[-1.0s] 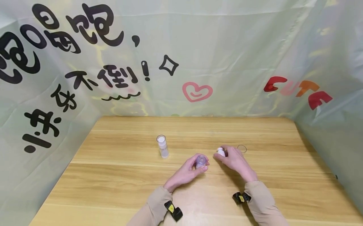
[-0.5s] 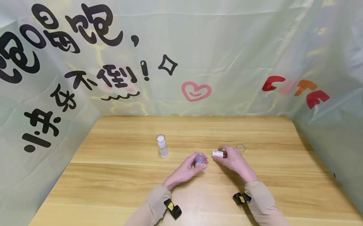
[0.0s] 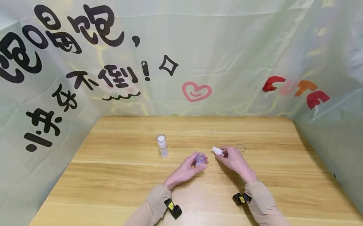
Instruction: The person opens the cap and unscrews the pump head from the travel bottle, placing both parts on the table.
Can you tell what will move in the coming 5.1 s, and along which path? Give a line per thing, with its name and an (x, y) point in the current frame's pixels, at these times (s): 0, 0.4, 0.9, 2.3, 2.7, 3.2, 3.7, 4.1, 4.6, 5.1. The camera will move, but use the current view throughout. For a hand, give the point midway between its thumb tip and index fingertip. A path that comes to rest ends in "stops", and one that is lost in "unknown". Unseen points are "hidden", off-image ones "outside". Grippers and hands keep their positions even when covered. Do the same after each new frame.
clear travel bottle body: (200, 161) (200, 160) (198, 154) stops
clear travel bottle body: (164, 151) (164, 151) (164, 151) (164, 151) (164, 151) (166, 152) (179, 162) (187, 167) (194, 170) (194, 171)
white pump head: (162, 141) (162, 141) (162, 141) (162, 141) (162, 141) (165, 143) (179, 152) (187, 157) (194, 160) (195, 160)
clear plastic cap: (161, 139) (161, 139) (161, 139) (161, 139) (161, 139) (164, 141) (178, 150) (187, 155) (194, 159) (195, 159)
left hand: (210, 163) (210, 163) (208, 156) (180, 140) (164, 138) (176, 151) (189, 164) (197, 169) (205, 174) (205, 174)
right hand: (221, 155) (221, 155) (222, 155) (226, 159) (221, 175) (210, 175) (201, 166) (198, 165) stops

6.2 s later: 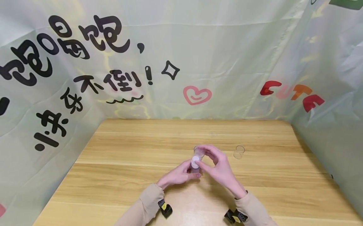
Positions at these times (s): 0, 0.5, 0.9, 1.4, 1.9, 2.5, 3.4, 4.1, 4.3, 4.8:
clear plastic cap: (199, 153) (233, 150) (245, 158) (242, 167) stops
right hand: (200, 156) (234, 153) (245, 163) (244, 169) (244, 168) (214, 164) (197, 164) stops

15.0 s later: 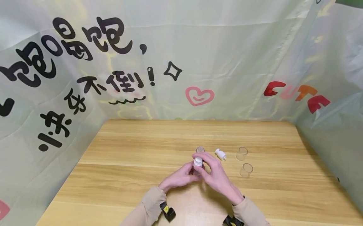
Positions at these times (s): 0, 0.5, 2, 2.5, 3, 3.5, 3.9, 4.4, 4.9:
white pump head: (198, 163) (198, 163) (199, 161) (198, 164) (208, 157) (214, 159) (213, 164) (214, 170) (212, 172)
right hand: (196, 163) (196, 164) (200, 162) (198, 165) (208, 159) (213, 161) (213, 165) (214, 176) (216, 176)

